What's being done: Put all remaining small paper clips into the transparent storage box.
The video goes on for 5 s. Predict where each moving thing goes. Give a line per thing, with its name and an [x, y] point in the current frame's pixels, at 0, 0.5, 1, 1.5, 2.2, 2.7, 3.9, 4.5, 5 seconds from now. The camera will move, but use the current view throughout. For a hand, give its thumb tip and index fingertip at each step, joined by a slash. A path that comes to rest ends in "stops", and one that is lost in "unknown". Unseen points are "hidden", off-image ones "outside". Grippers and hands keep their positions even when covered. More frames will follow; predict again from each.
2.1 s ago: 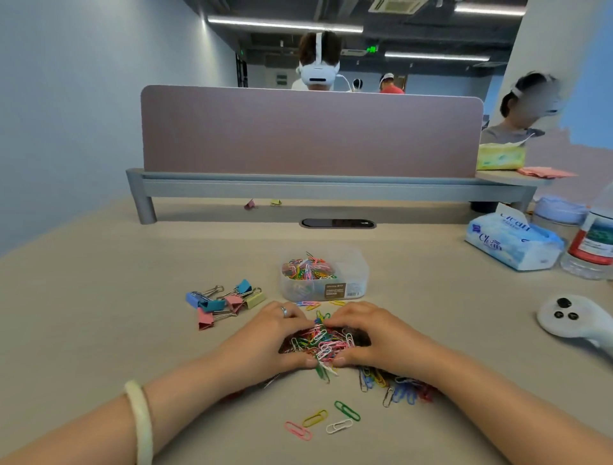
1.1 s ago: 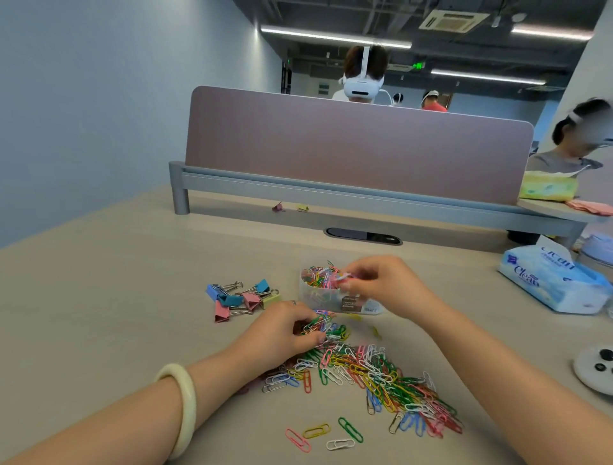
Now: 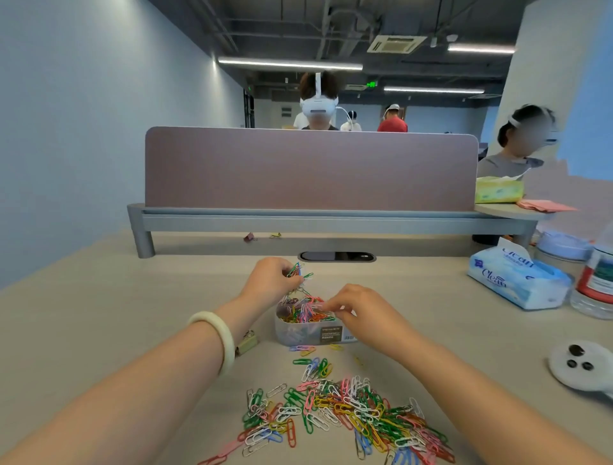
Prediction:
pile of colorful paper clips: [340, 407] [340, 407] [340, 407] [337, 408] [335, 416] [330, 408] [322, 403] [330, 406] [330, 406]
left hand: [303, 276]/[291, 289] [298, 288]/[303, 288] [316, 319]/[325, 319] [318, 374]/[334, 362] [325, 409]/[320, 348] [323, 445]/[320, 353] [311, 369]/[315, 358] [300, 361]/[304, 349] [301, 290]/[296, 284]
right hand: [334, 305]/[319, 303] [359, 348]/[345, 347] [356, 358]/[341, 336] [357, 359]/[334, 344] [348, 407]/[344, 342] [340, 447]/[338, 346] [323, 324]/[319, 314] [321, 307]/[312, 311] [347, 333]/[335, 337]

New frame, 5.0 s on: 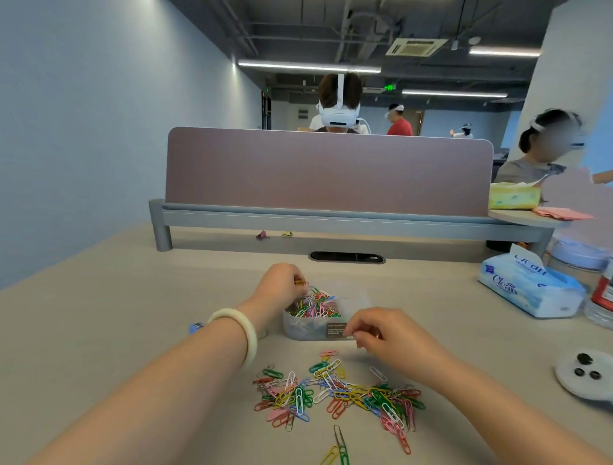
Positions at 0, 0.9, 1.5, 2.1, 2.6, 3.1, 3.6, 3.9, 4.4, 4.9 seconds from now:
pile of colorful paper clips: [335, 393] [335, 393] [323, 394] [319, 383] [323, 391] [325, 391] [326, 388] [327, 393] stops
left hand: [310, 287]/[304, 281] [285, 409]/[305, 353] [310, 421]/[317, 353] [319, 391]/[317, 371] [318, 393]/[324, 372] [318, 394]/[324, 379] [318, 394]/[324, 380] [311, 365]/[315, 353] [322, 288]/[323, 277] [318, 280]/[334, 278]
right hand: [352, 328]/[340, 332] [371, 390]/[360, 349] [343, 423]/[331, 349] [329, 387]/[326, 378] [323, 332]/[330, 332] [315, 308]/[320, 296] [316, 312]/[316, 300] [339, 336]/[334, 336] [354, 361]/[347, 360] [357, 359]/[344, 345]

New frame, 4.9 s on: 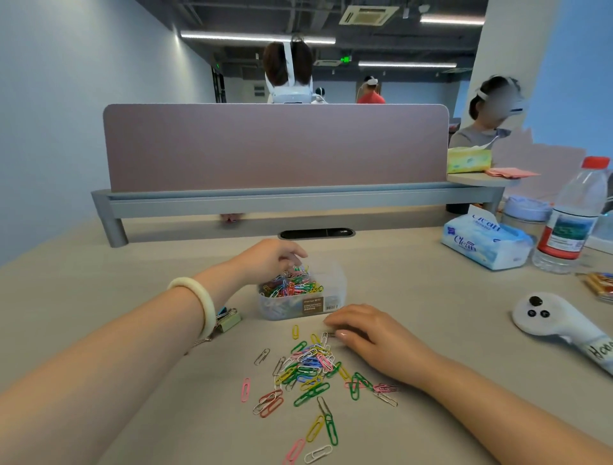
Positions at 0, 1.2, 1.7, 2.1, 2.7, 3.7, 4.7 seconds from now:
pile of colorful paper clips: [308, 367] [315, 371] [316, 377] [318, 376] [319, 375] [303, 360] [309, 361]
left hand: [290, 258]/[306, 254] [309, 425]/[298, 337] [279, 421]/[275, 380] outside/[310, 348] [319, 390]/[319, 357] [302, 354]/[302, 347] [308, 358]/[309, 350]
right hand: [335, 331]/[321, 318] [337, 401]/[318, 328] [381, 406]/[346, 341] [348, 417]/[324, 327] [323, 405]/[301, 355] [303, 299]/[309, 294] [287, 256]/[286, 257]

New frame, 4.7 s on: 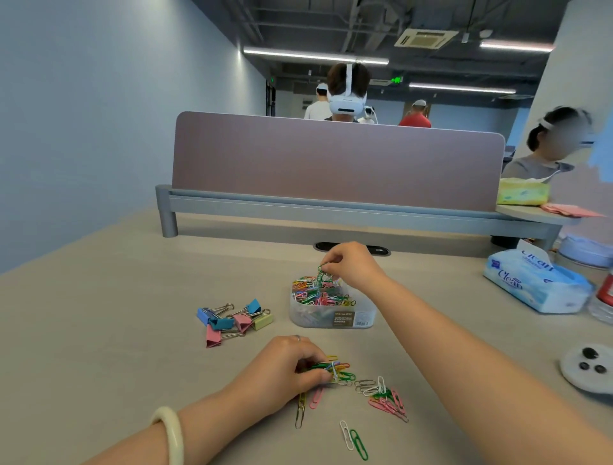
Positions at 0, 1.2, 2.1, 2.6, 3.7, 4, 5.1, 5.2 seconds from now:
pile of colorful paper clips: [335, 372] [351, 385] [351, 391] [336, 397] [334, 382] [339, 376] [323, 385] [323, 385]
left hand: [335, 369]/[336, 361] [332, 278]/[336, 273] [316, 427]/[333, 356] [327, 392]/[332, 380] [328, 386]/[332, 371] [331, 374]/[330, 366] [307, 349]/[309, 348] [306, 347]/[308, 347]
right hand: [323, 266]/[322, 267] [357, 334]/[340, 329] [374, 365]/[352, 334] [347, 402]/[335, 382] [331, 385]/[336, 372] [338, 381]/[350, 380] [330, 295]/[327, 286] [332, 297]/[327, 293]

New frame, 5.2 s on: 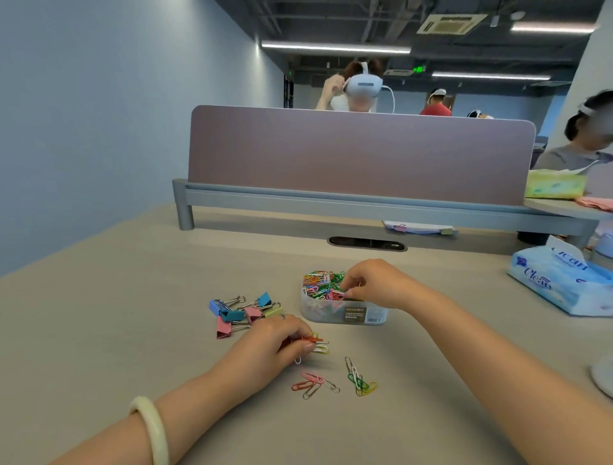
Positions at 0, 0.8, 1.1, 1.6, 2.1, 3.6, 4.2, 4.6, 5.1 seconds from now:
pile of colorful paper clips: [330, 381] [330, 381] [338, 382] [336, 379] [336, 388] [350, 393] [342, 397] stops
left hand: [315, 342]/[316, 342] [318, 271]/[316, 279] [326, 288]/[333, 272] [327, 384]/[326, 365] [327, 378]/[324, 371] [335, 395]/[350, 382] [340, 396]/[342, 389] [342, 393]/[341, 379] [347, 388]/[350, 374]
right hand: [343, 292]/[338, 288] [362, 375]/[351, 348] [354, 391]/[342, 350] [346, 384]/[340, 357] [344, 386]/[338, 375] [382, 390]/[378, 375] [363, 383]/[363, 380] [380, 362]/[387, 363] [386, 396]/[388, 382]

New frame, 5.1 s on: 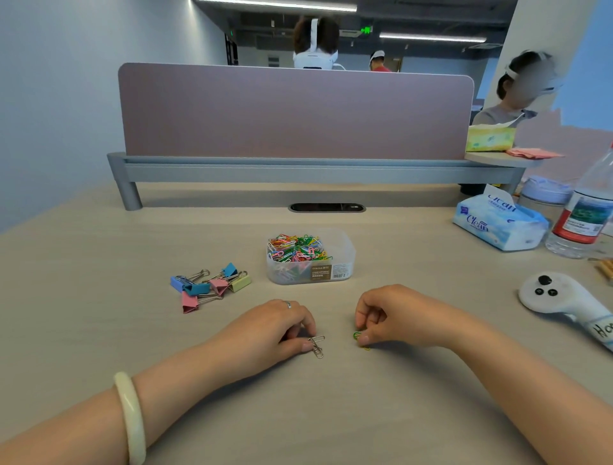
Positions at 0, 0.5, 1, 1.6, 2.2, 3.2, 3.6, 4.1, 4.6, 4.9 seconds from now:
pile of colorful paper clips: [317, 344] [321, 347] [314, 339] [274, 349] [274, 349] [280, 348] [286, 352] [293, 352] [293, 328] [288, 249]
left hand: [319, 337]/[320, 325] [320, 333]/[317, 329] [311, 327]/[306, 327] [286, 309]/[284, 313] [291, 247]/[290, 249] [273, 351]/[276, 347] [287, 353]/[303, 338] [297, 348]/[294, 342] [296, 322]/[290, 324] [283, 245]/[281, 248]
right hand: [354, 339]/[356, 327] [354, 334]/[355, 327] [332, 323]/[332, 322] [312, 348]/[311, 343] [318, 344]/[315, 337] [314, 348]/[320, 349] [322, 336]/[327, 337] [295, 242]/[300, 245] [292, 240]/[293, 238] [308, 257]/[302, 254]

